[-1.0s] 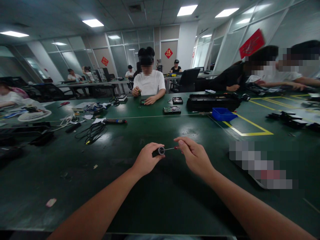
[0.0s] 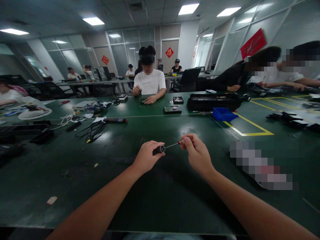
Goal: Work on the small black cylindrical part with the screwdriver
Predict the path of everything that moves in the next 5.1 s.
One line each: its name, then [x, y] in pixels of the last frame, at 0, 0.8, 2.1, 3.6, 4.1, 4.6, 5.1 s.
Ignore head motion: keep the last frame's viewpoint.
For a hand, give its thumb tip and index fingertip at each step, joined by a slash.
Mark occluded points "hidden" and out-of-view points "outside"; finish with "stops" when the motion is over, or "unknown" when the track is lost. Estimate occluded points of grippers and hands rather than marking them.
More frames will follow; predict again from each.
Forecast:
black cylindrical part with silver rim: [159, 149] [157, 148] [154, 153] hidden hidden hidden hidden
left hand: [164, 154]/[165, 144] [162, 152]/[162, 143] [160, 153]/[162, 154] unknown
right hand: [184, 137]/[181, 139] [180, 140]/[178, 142] [180, 141]/[177, 143] [179, 140]/[176, 143] [179, 140]/[176, 143] [178, 141]/[175, 144] [182, 138]/[180, 141]

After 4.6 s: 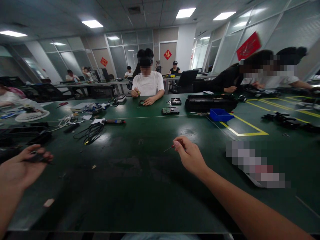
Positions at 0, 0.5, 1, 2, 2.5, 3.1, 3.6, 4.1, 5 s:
small red-handled screwdriver: [173, 146] [177, 145] [180, 145] [174, 148] [176, 148] [176, 144] [174, 146] [174, 149] [175, 144]
black cylindrical part with silver rim: hidden [137, 155] [162, 155] [159, 154] [160, 155] [159, 152] stops
right hand: [175, 141]/[173, 145] [180, 139]/[178, 142] [185, 139]/[182, 141] [175, 145]/[175, 144] [179, 142]/[176, 137] [180, 136]/[179, 140] [174, 142]/[180, 147] [175, 143]/[174, 147] [177, 138]/[175, 141]

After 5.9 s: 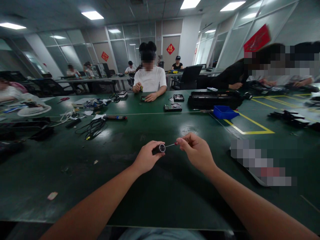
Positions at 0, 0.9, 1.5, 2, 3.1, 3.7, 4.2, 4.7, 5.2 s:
right hand: [178, 139]/[179, 143] [183, 132]/[180, 138] [179, 138]/[180, 143] [180, 139]/[177, 142] [180, 137]/[179, 142] [181, 139]/[176, 141] [180, 139]/[176, 142] [182, 132]/[179, 139] [183, 134]/[180, 138]

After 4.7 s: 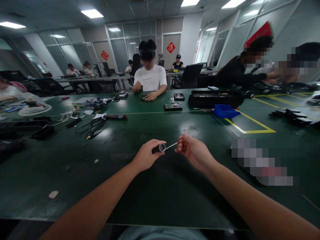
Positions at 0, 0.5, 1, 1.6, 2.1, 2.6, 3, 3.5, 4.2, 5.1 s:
black cylindrical part with silver rim: [159, 148] [159, 148] [158, 147] [158, 147] [158, 147] [159, 148] [159, 149] [158, 149] [158, 148] [162, 155]
left hand: [163, 153]/[167, 143] [164, 153]/[166, 142] [162, 151]/[165, 141] [162, 151]/[164, 141] [162, 152]/[165, 142] [162, 153]/[165, 142] [162, 153]/[166, 143] [162, 153]/[164, 143] [161, 153]/[163, 143] [164, 157]/[166, 153]
right hand: [182, 131]/[180, 138] [183, 133]/[180, 137] [178, 139]/[176, 140] stops

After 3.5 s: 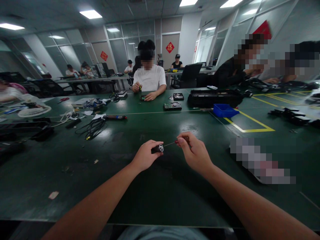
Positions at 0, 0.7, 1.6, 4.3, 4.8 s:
black cylindrical part with silver rim: [158, 149] [157, 148] [162, 155] hidden hidden
left hand: [162, 153]/[164, 143] [161, 153]/[163, 143] [164, 157]/[166, 153] unknown

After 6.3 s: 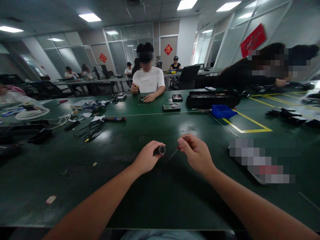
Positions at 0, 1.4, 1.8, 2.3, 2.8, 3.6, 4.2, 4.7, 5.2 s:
small red-handled screwdriver: [178, 148] [176, 142] [178, 140] [176, 141] [174, 145] [178, 141] stops
right hand: [179, 139]/[178, 144] [179, 137]/[176, 137] [182, 132]/[179, 137] [180, 135]/[177, 138] [175, 142]/[178, 145] [183, 132]/[179, 138] [180, 137]/[178, 139] [181, 135]/[178, 138] [178, 136]/[178, 140]

